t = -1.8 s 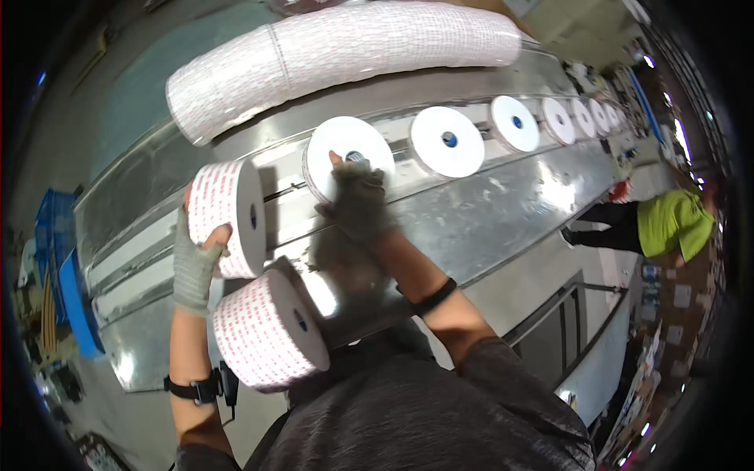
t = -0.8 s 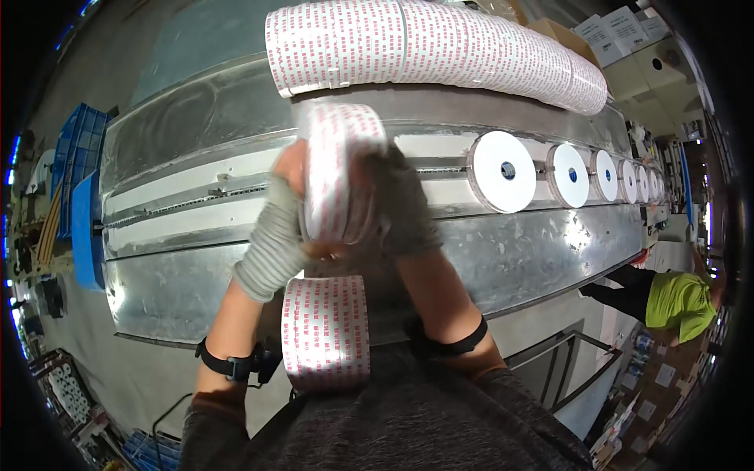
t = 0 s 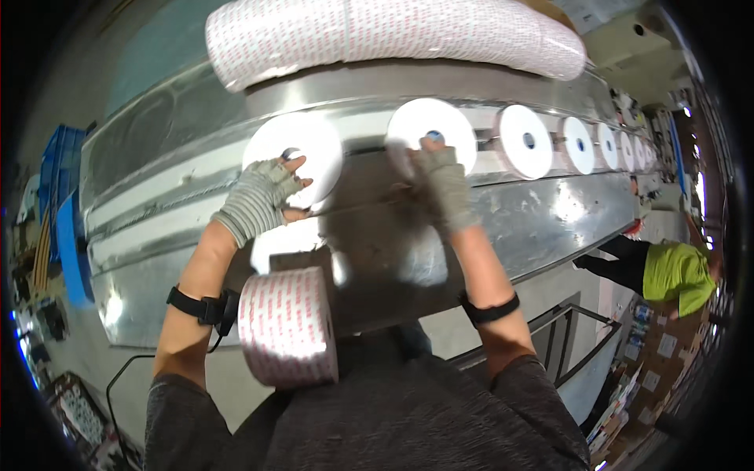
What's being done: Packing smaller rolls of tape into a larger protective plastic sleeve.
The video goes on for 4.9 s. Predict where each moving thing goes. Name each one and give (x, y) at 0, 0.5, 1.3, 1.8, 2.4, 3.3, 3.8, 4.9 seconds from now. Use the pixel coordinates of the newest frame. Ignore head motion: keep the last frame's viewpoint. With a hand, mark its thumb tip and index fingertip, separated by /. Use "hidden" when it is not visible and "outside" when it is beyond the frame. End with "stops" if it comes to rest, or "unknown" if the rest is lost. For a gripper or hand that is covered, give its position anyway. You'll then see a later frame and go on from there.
short stack of printed tape rolls: (287, 327) (214, 283) (162, 280) (87, 255) (134, 195) (231, 171) stops
white tape roll with red print: hidden hidden hidden (75, 256) (197, 171) (305, 148) stops
short stack of printed tape rolls: hidden hidden hidden hidden hidden (299, 26) (192, 163) (194, 205)
short stack of printed tape rolls: hidden hidden hidden hidden hidden (231, 46) (154, 202) (187, 311)
left hand: (296, 219)/(308, 175) (253, 327)/(195, 259) (185, 288)/(188, 269) (144, 236)/(126, 202) (194, 217)/(182, 188) (217, 47)/(217, 52) (135, 216)/(144, 199) (184, 313)/(148, 219)
right hand: (410, 190)/(414, 149) (256, 340)/(270, 241) (214, 280)/(206, 220) (179, 232)/(174, 184) (245, 217)/(250, 181) (280, 11)/outside (235, 181)/(218, 132) (243, 217)/(238, 204)

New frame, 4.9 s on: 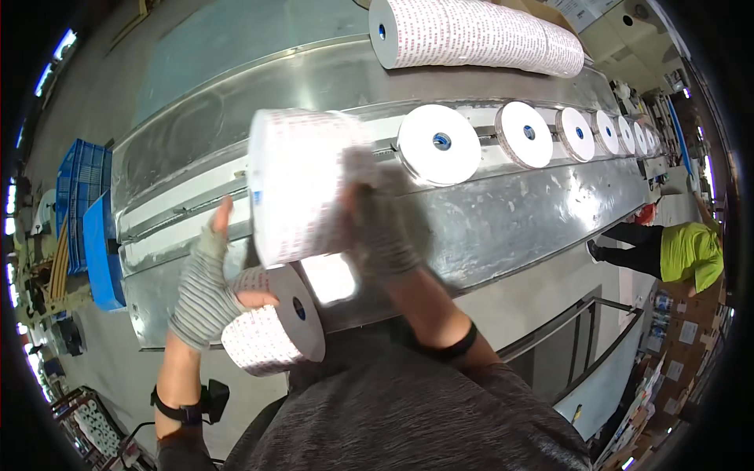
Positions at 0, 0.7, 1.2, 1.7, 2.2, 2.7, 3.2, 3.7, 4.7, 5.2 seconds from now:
short stack of printed tape rolls: (312, 186) (251, 181) (216, 185) (184, 178) (184, 178) (184, 178) (184, 178) (184, 178) hidden hidden
short stack of printed tape rolls: (273, 320) (273, 320) (273, 320) (247, 287) (174, 307) (171, 295) (123, 232) (192, 216) hidden hidden
white tape roll with red print: hidden hidden (307, 161) (279, 150) (279, 150) (279, 150) (279, 150) (279, 150) hidden hidden
white tape roll with red print: hidden hidden hidden (257, 279) (211, 232) (187, 198) (187, 198) (187, 198) hidden hidden
white tape roll with red print: hidden hidden hidden hidden hidden hidden (170, 199) (260, 174) hidden hidden
long stack of printed tape rolls: (474, 35) (474, 35) (474, 35) (474, 35) (474, 35) (474, 35) (474, 35) (474, 35) (453, 50) (358, 234)
left hand: (292, 309)/(242, 205) (246, 183)/(228, 170) (241, 220)/(232, 179) (239, 315)/(222, 261) (173, 329)/(148, 294) (149, 313)/(150, 301) (144, 243)/(117, 219) (135, 200)/(126, 198) (301, 36)/(317, 38) (145, 266)/(158, 250)
right hand: (351, 205)/(348, 191) (275, 223)/(297, 154) (292, 212)/(300, 165) (257, 355)/(278, 265) (208, 268)/(227, 209) (177, 305)/(168, 248) (169, 252)/(164, 210) (376, 111)/(388, 88) (576, 61)/(570, 62) (545, 225)/(529, 214)

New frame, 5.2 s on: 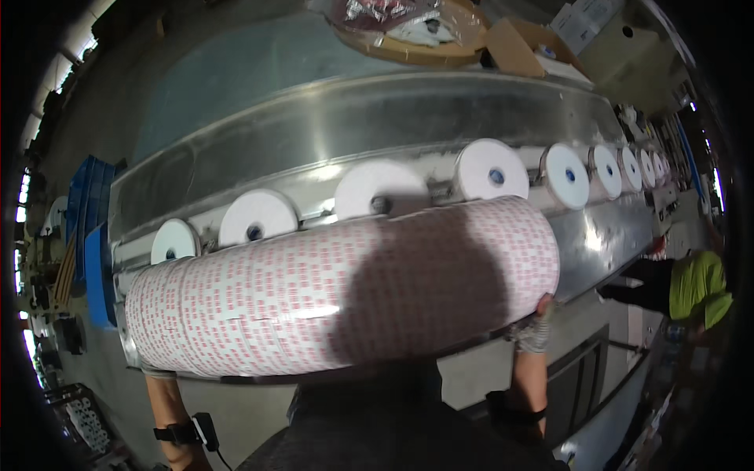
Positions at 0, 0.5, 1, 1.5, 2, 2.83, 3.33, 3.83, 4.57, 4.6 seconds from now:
long stack of printed tape rolls: (342, 294) (267, 340) (200, 347) (211, 351) (211, 351) (211, 351) (211, 351) (163, 336) (172, 344) (172, 344)
short stack of printed tape rolls: hidden hidden (326, 316) (171, 211) (121, 253) (127, 261) (153, 263) (153, 263) hidden hidden
white tape roll with red print: hidden hidden hidden hidden (180, 239) (269, 232) (269, 232) (269, 232) hidden hidden
white tape roll with red print: hidden hidden hidden hidden hidden (183, 246) (216, 241) (216, 241) hidden hidden
short stack of printed tape rolls: hidden hidden hidden hidden hidden hidden hidden (232, 310) (92, 283) (96, 284)
left hand: (136, 316)/(149, 300) (107, 350)/(100, 325) (238, 410)/(222, 333) (136, 320)/(100, 220) (96, 258)/(103, 240) (136, 290)/(126, 261) (128, 332)/(122, 289) (170, 370)/(156, 318) (83, 294)/(86, 279) (86, 292)/(89, 280)
right hand: (543, 292)/(527, 277) (354, 384)/(383, 343) (327, 359)/(353, 312) (135, 261)/(148, 241) (169, 282)/(164, 243) (152, 293)/(145, 266) (232, 384)/(258, 334) (229, 332)/(243, 305) (95, 298)/(99, 272) (103, 295)/(105, 269)

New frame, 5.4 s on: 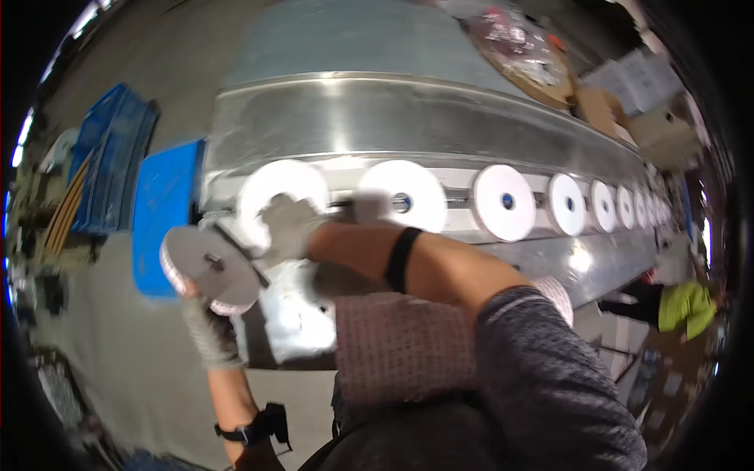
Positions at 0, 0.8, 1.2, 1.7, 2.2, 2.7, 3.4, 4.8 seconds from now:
long stack of printed tape rolls: (430, 347) (418, 319) (440, 304) (385, 322) (406, 325) (406, 325) (406, 325) (333, 327)
short stack of printed tape rolls: (210, 270) (330, 217) (330, 217) (330, 217) hidden hidden hidden hidden
white tape roll with red print: (283, 203) (424, 203) (424, 203) (424, 203) hidden hidden hidden hidden
short stack of printed tape rolls: hidden hidden hidden (512, 292) (503, 160) (256, 230) (197, 265) (230, 239)
white tape roll with red print: hidden hidden hidden hidden hidden (335, 195) (378, 200) hidden
left hand: (175, 285)/(192, 264) (326, 319)/(302, 288) (437, 338)/(405, 268) (487, 356)/(495, 284) (550, 251)/(493, 139) (264, 236)/(240, 219) (171, 281)/(180, 267) (276, 343)/(258, 291)
right hand: (262, 262)/(262, 215) (545, 309)/(544, 285) (529, 327)/(530, 280) (535, 308)/(532, 266) (560, 186)/(530, 175) (326, 245)/(321, 187) (261, 257)/(259, 214) (440, 273)/(453, 247)

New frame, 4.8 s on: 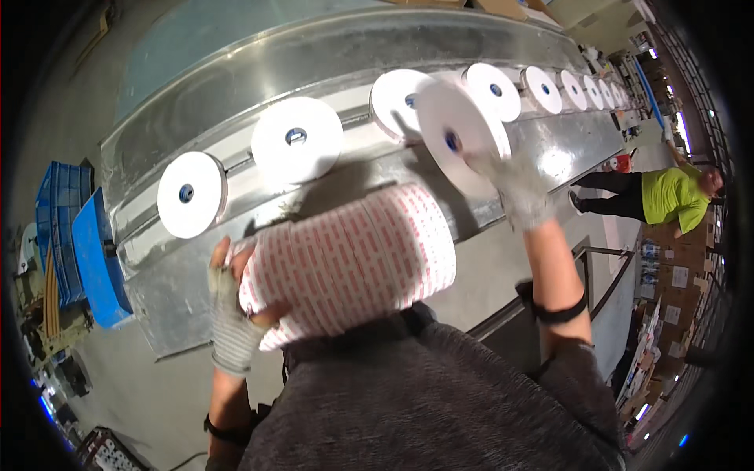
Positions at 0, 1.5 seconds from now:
long stack of printed tape rolls: (348, 265) (361, 259)
white tape roll with red print: (462, 138) (286, 96)
left hand: (283, 309)/(242, 248) (254, 178)/(197, 136)
right hand: (465, 156)/(467, 130) (273, 86)/(280, 103)

